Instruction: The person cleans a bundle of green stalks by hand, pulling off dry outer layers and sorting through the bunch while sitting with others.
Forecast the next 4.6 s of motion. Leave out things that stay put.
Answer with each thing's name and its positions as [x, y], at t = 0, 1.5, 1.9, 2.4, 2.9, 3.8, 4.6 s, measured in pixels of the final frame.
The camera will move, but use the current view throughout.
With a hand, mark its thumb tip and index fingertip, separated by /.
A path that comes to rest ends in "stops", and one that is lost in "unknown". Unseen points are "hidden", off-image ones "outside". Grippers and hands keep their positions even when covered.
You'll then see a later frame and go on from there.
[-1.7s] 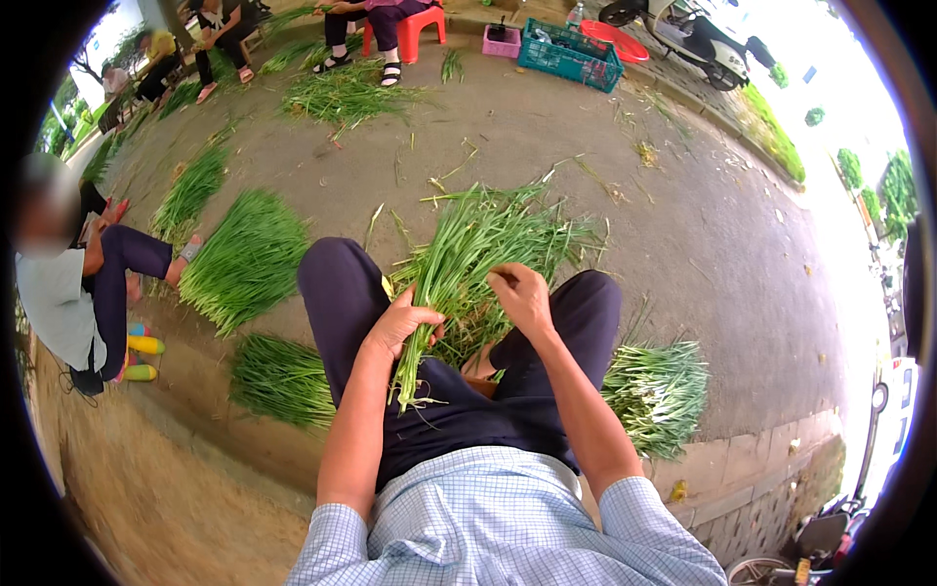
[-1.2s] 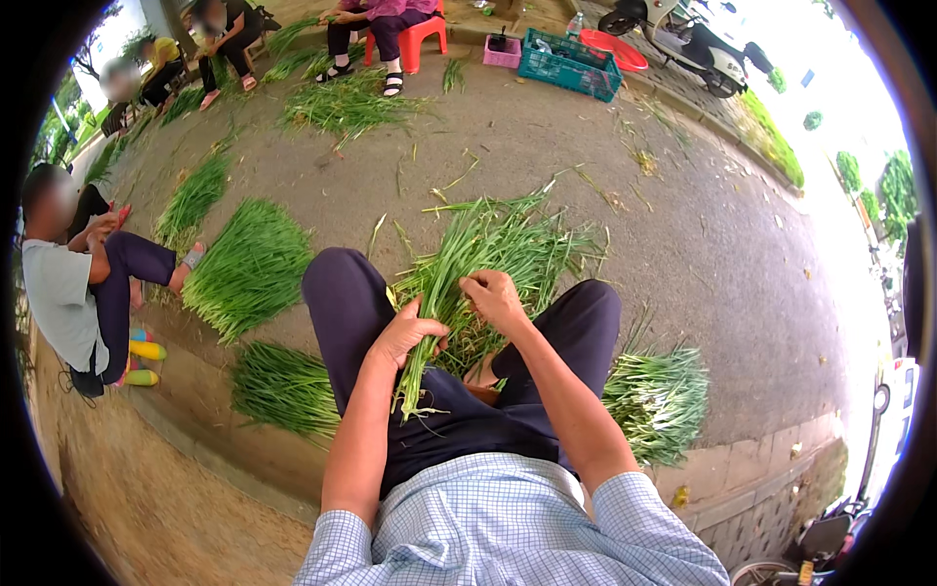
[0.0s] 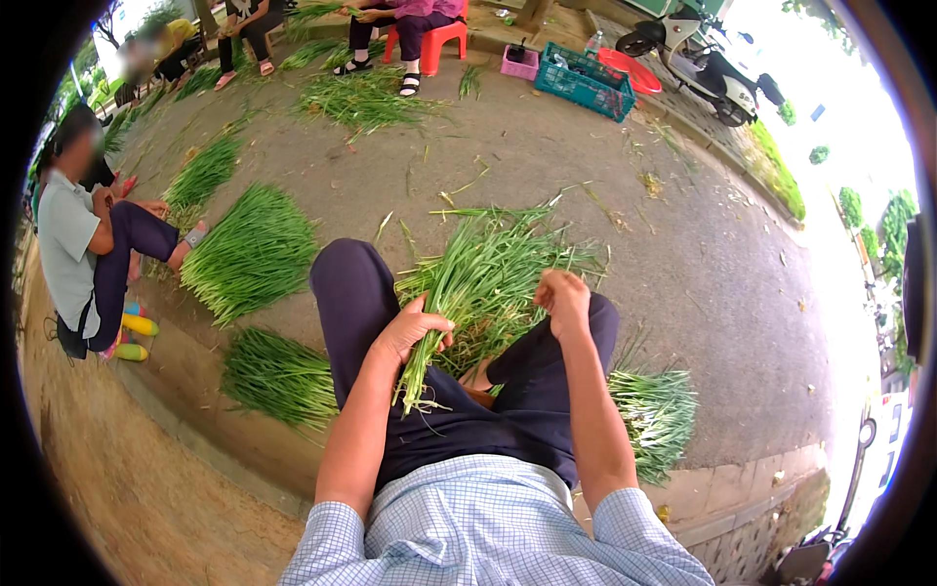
bundle of green stalks: [447, 293] [451, 290] [443, 289] [443, 293] [440, 292] [436, 289] [420, 287]
right hand: [541, 278]/[540, 282] [574, 252]/[566, 259] [466, 306]/[473, 291] [463, 301]/[466, 298] [517, 278]/[509, 282] [484, 338]/[485, 325] [517, 370]/[511, 373]

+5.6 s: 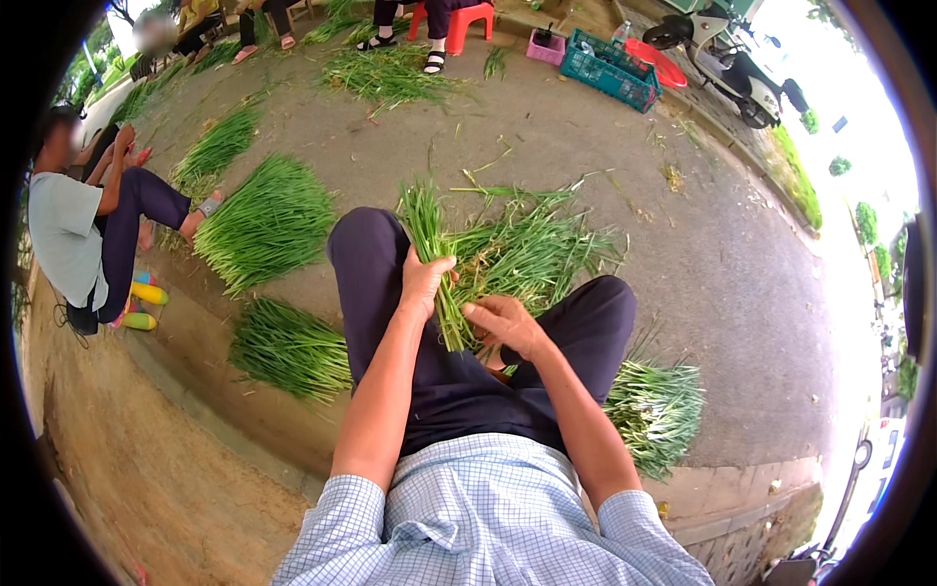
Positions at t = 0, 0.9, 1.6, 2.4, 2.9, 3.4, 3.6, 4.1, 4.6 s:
left hand: [455, 258]/[441, 242] [467, 260]/[451, 250] [453, 249]/[443, 239] [448, 253]/[436, 242] [441, 246]/[435, 240] [435, 246]/[440, 242] [433, 244]/[442, 243] [433, 248]/[440, 245] [428, 241]/[441, 236]
right hand: [468, 307]/[470, 318] [469, 303]/[464, 312] [495, 317]/[503, 321] [475, 340]/[475, 342] [585, 314]/[575, 314] [445, 351]/[457, 313] [449, 349]/[457, 320] [471, 350]/[473, 350] [542, 300]/[536, 305]

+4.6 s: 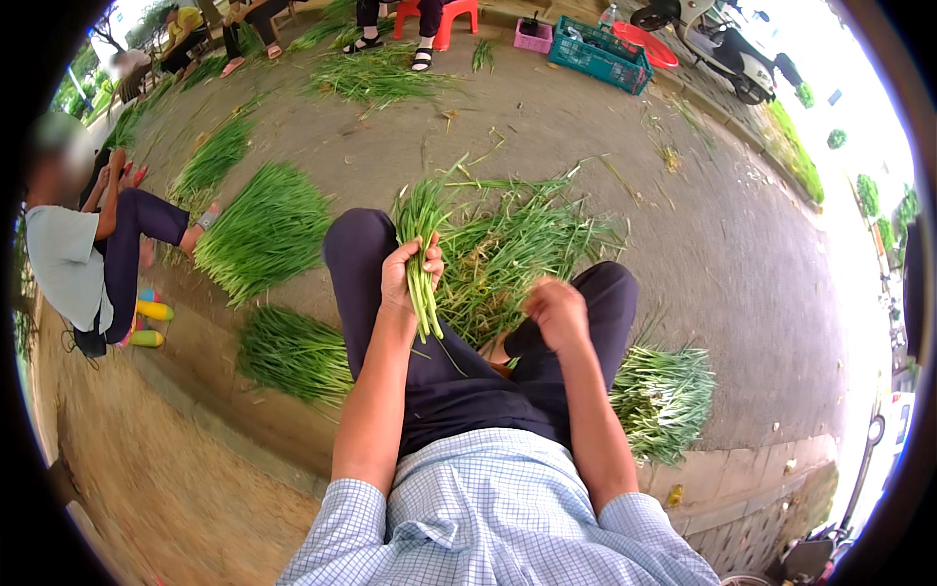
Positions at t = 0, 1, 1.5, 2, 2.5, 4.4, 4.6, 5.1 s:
bundle of green stalks: [420, 249] [422, 250] [421, 249] [419, 251] [420, 252] [439, 252] [445, 253] [455, 257]
left hand: [420, 239]/[433, 234] [424, 241]/[435, 236] [423, 243]/[434, 239] [423, 244]/[436, 240] [426, 246]/[430, 240] [440, 239]/[447, 251] [436, 238]/[454, 248] [463, 256]/[461, 258]
right hand: [539, 291]/[533, 296] [488, 338]/[483, 340] [652, 304]/[643, 308] [720, 252]/[721, 250] [604, 219]/[598, 222] [500, 286]/[506, 280] [453, 289]/[453, 276] [481, 269]/[475, 278]

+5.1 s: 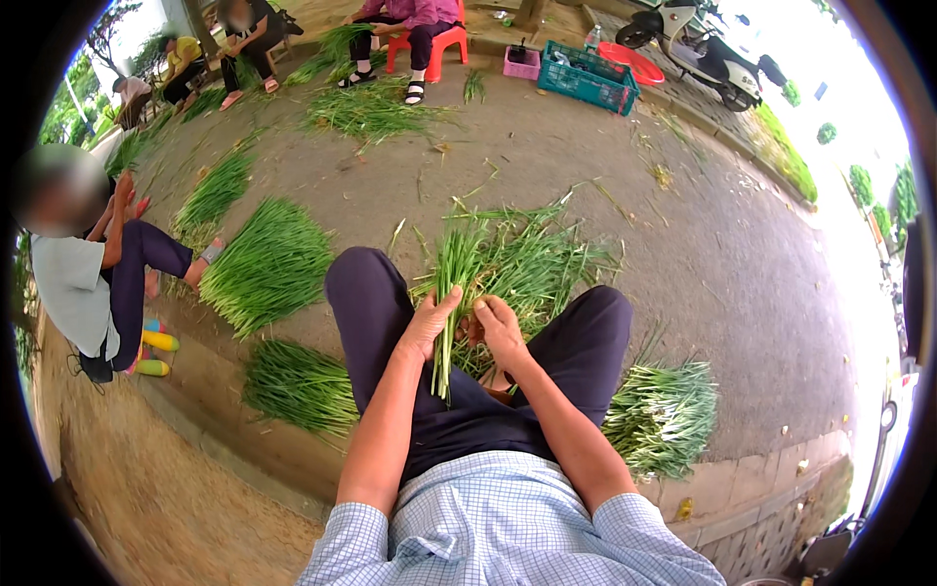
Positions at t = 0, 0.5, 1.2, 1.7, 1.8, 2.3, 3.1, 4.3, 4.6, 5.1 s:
bundle of green stalks: [452, 290] [468, 298] [466, 303] [479, 296] [481, 295] [483, 300] [474, 302] [454, 295] [446, 290] [475, 294]
left hand: [460, 289]/[459, 290] [482, 331]/[480, 295] [478, 346]/[483, 293] [478, 339]/[473, 282] [479, 338]/[472, 282] [482, 340]/[471, 285] [474, 340]/[459, 277] [464, 324]/[436, 271] [453, 308]/[431, 268] [475, 335]/[460, 275]
right hand: [478, 301]/[473, 309] [541, 283]/[538, 280] [469, 328]/[472, 320] [482, 315]/[482, 318] [487, 311]/[484, 316] [518, 291]/[513, 299] [495, 312]/[493, 306] [550, 297]/[543, 302] [490, 337]/[487, 329] [490, 284]/[468, 294]

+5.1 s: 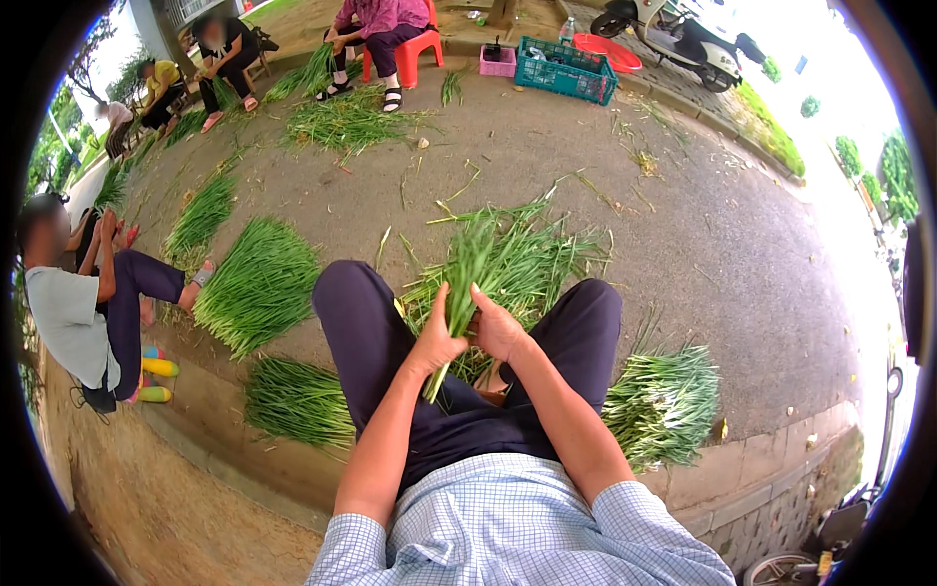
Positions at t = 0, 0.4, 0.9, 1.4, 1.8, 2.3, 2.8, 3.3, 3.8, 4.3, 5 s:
bundle of green stalks: [461, 297] [483, 306] [501, 308] [503, 297] [497, 296] [485, 295] [483, 295] [472, 301] [435, 301] [436, 288] [458, 285]
left hand: [465, 339]/[445, 280] [483, 341]/[449, 277] [486, 339]/[494, 344] [494, 351]/[498, 348] [495, 343]/[489, 347] [490, 336]/[485, 330] [488, 338]/[482, 329] [479, 334]/[469, 324] [452, 320]/[446, 324] [455, 314]/[450, 320] [472, 323]/[466, 319]
right hand: [475, 287]/[455, 298] [483, 285]/[470, 289] [514, 279]/[503, 282] [500, 284]/[490, 276] [499, 287]/[479, 282] [505, 288]/[504, 292] [485, 309]/[484, 312] [529, 298]/[527, 303] [614, 290]/[610, 289] [484, 327]/[487, 325] [473, 294]/[473, 297]

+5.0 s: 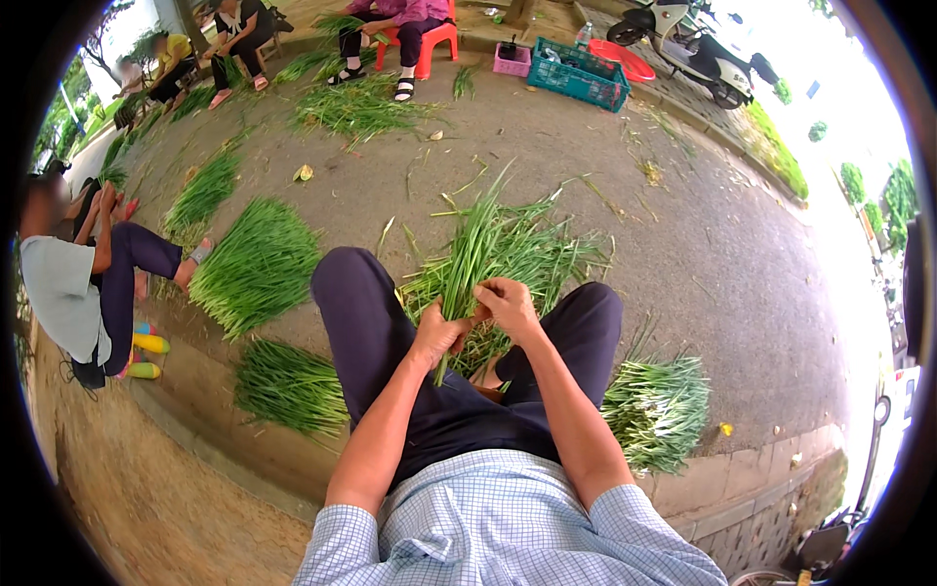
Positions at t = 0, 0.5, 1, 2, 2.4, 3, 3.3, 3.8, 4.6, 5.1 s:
bundle of green stalks: [463, 278] [459, 279] [449, 277] [455, 271] [464, 272] [437, 269] [443, 272] [460, 276] [450, 277] [452, 277]
left hand: [474, 318]/[468, 314] [476, 318]/[468, 312] [468, 307]/[459, 303] [468, 313]/[461, 305] [469, 318]/[464, 311] [451, 305]/[445, 298] [459, 312]/[451, 304] [473, 324]/[463, 312] stops
right hand: [477, 289]/[476, 292] [521, 285]/[518, 287] [577, 283]/[575, 286] [494, 268]/[496, 252] [497, 288]/[500, 277] [524, 319]/[527, 317] [488, 298]/[490, 288] [476, 270]/[481, 279] [563, 278]/[557, 283] [477, 306]/[480, 293]

